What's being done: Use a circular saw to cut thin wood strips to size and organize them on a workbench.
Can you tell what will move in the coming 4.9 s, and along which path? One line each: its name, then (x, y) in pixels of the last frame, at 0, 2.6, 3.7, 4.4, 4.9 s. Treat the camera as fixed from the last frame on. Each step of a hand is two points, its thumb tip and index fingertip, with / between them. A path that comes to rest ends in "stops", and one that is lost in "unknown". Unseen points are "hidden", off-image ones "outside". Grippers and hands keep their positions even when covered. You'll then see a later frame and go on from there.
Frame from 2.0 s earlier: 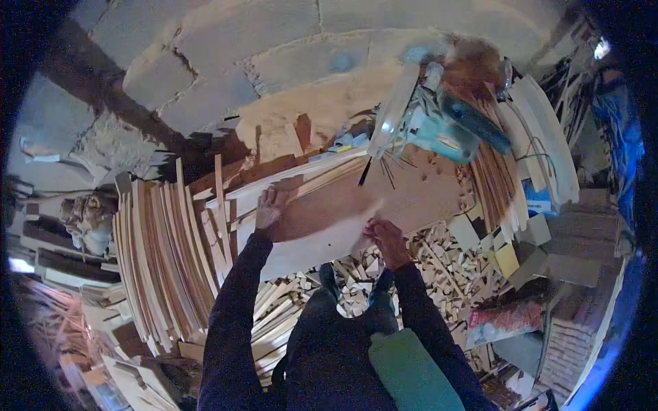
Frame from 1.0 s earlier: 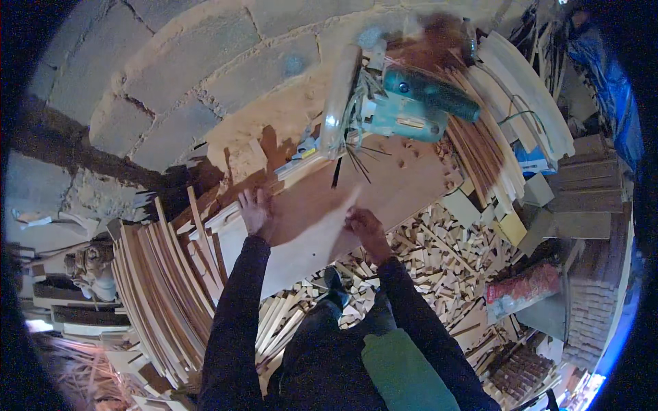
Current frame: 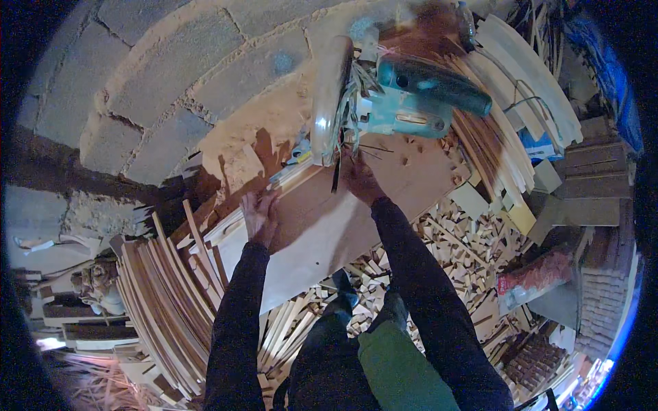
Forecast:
teal circular saw: (394, 101) (394, 101) (385, 93) (391, 107) (377, 140)
left hand: (274, 199)/(272, 189) (267, 228)/(247, 211) (301, 185)/(289, 168) stops
right hand: (344, 166)/(342, 151) (342, 164)/(344, 149) (391, 74)/(388, 47) (391, 93)/(392, 60) (371, 164)/(391, 119)

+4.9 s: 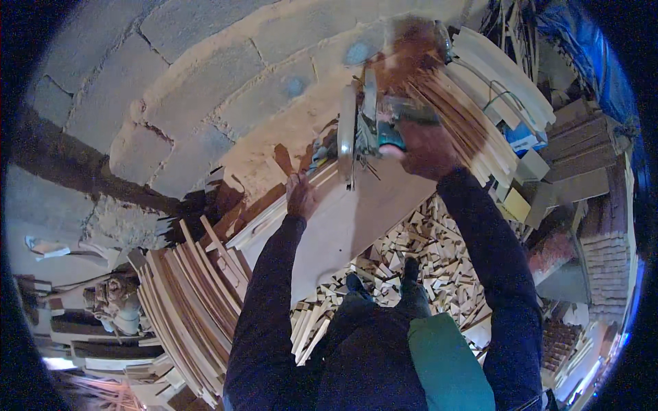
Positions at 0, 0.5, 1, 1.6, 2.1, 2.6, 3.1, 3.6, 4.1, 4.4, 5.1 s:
teal circular saw: (385, 132) (387, 129) (386, 107) (378, 111) (384, 108) stops
pair of thin wood strips: (288, 206) (289, 201) (290, 203) (292, 201) (311, 203) (318, 226) (410, 229) (447, 215) (475, 106) (459, 88) hidden
left hand: (314, 191)/(304, 178) (314, 189)/(303, 174) (314, 190)/(303, 172) (276, 245)/(259, 245) (271, 259)/(250, 254) (293, 272)/(294, 257) (361, 300)/(360, 297) (392, 280)/(390, 272) (419, 282)/(416, 262) (394, 306)/(389, 295) (284, 308)/(268, 307)
right hand: (382, 150)/(392, 119) (392, 162)/(400, 137) (419, 105)/(393, 82) (413, 93)/(387, 70) (411, 92)/(392, 71) (431, 114)/(439, 91) (417, 252)/(405, 246) (449, 239)/(438, 232) (497, 135)/(498, 126) (481, 107)/(482, 106) (466, 105)/(467, 100)

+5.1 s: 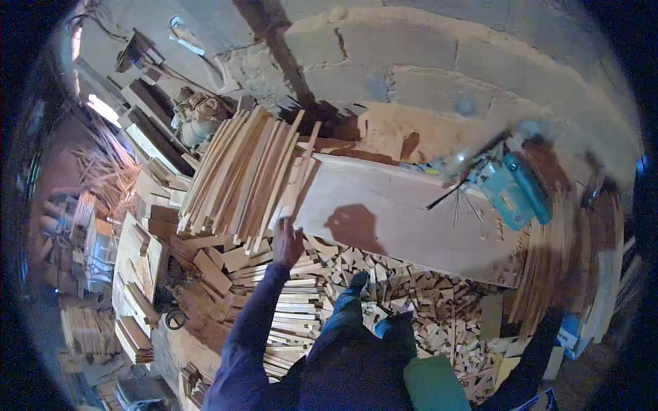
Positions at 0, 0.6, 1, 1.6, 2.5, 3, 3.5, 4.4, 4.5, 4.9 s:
pair of thin wood strips: (298, 177) (282, 178) (283, 180) (295, 194) (357, 156) (348, 147) (376, 170) (384, 178) stops
left hand: (301, 229)/(293, 216) (268, 206)/(261, 197) (273, 231)/(268, 213) (293, 235)/(295, 233) (345, 206)/(351, 192) (338, 159)/(332, 147) (357, 194)/(358, 182) (401, 191)/(411, 182) (402, 191)/(411, 183) (402, 200)/(408, 183)
right hand: (563, 252)/(567, 250) (409, 314)/(410, 308) (396, 302)/(400, 300) (362, 274)/(362, 270) (345, 181)/(355, 185) (361, 185)/(349, 168) (346, 222)/(342, 212) (411, 262)/(412, 259) stops

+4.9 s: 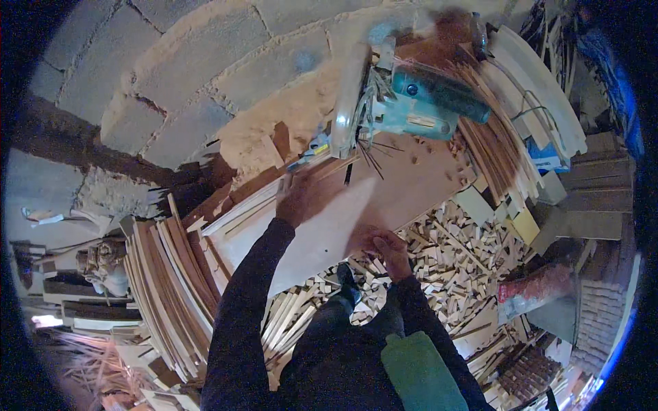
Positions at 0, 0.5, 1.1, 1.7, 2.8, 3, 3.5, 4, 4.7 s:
pair of thin wood strips: (288, 195) (271, 196) (279, 191) (277, 190) (272, 193) (275, 193) (274, 192) (274, 191) (270, 187)
left hand: (316, 195)/(308, 176) (280, 200)/(275, 193) (230, 231)/(220, 228) (221, 229)/(220, 227) (314, 178)/(298, 153) (314, 177)/(300, 154) (314, 177)/(304, 159) stops
right hand: (376, 242)/(372, 238) (399, 229)/(379, 226) (377, 238)/(374, 229) (374, 237)/(371, 232) (377, 235)/(374, 230) (375, 239)/(373, 232) (481, 159)/(485, 137) (394, 90)/(402, 69) (395, 115)/(405, 89)

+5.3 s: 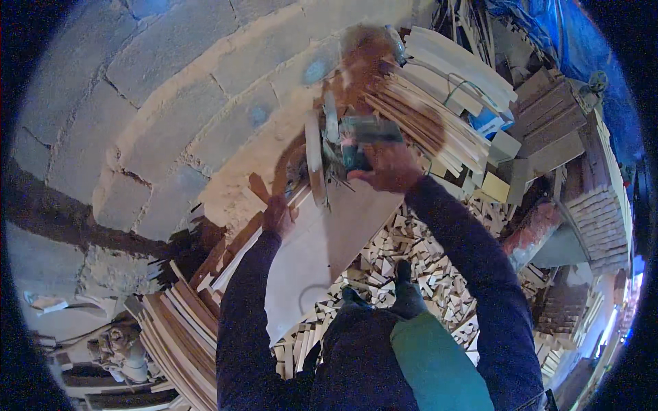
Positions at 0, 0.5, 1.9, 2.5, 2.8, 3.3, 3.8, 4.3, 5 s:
teal circular saw: (356, 146) (353, 117) (351, 120) stops
pair of thin wood strips: (262, 234) (263, 231) (280, 236) (311, 236) (400, 210) (425, 143) (410, 119) hidden hidden
left hand: (295, 209)/(284, 200) (294, 208)/(284, 199) (274, 280)/(255, 270) (298, 298)/(288, 290) (378, 291)/(374, 284) (449, 225)/(443, 213) (385, 310)/(379, 306) (299, 342)/(285, 344) (235, 354)/(221, 360)
right hand: (351, 176)/(361, 144) (378, 111)/(355, 94) (368, 111)/(354, 93) (403, 249)/(390, 246) (406, 250)/(391, 246) (439, 172)/(438, 168) (422, 139)/(422, 126) (424, 158)/(423, 144) (417, 258)/(408, 250)

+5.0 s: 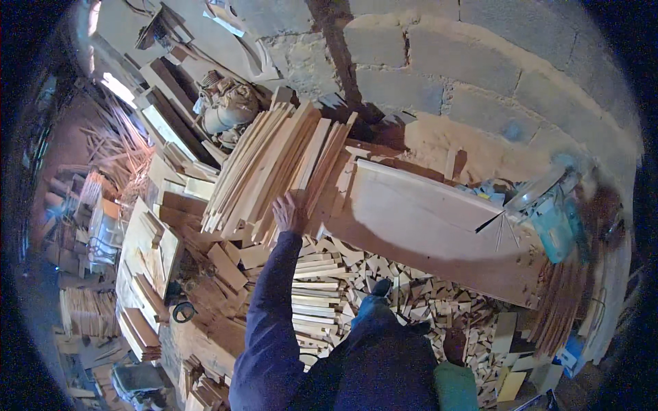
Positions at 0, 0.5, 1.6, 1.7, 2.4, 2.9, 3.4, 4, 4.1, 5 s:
bunch of thin wood strips: (306, 175) (329, 175) (416, 153) (427, 158) (447, 166) (443, 159) (438, 191) (423, 200) (423, 205) (415, 221)
left hand: (301, 204)/(288, 193) (328, 211)/(323, 207) (408, 209)/(411, 201) (409, 212)/(415, 205) (413, 216)/(417, 209) (415, 217)/(419, 207) (384, 243)/(389, 247) (369, 247)/(364, 239) (367, 250)/(364, 244) (365, 256)/(369, 259)
right hand: (446, 335)/(452, 324) (438, 314)/(439, 313) (413, 191)/(417, 190) (417, 197)/(424, 196) (440, 186)/(435, 168) (438, 168)/(438, 164) (443, 188)/(439, 183) (425, 209)/(420, 200) (424, 212)/(419, 201) (421, 214)/(424, 218)

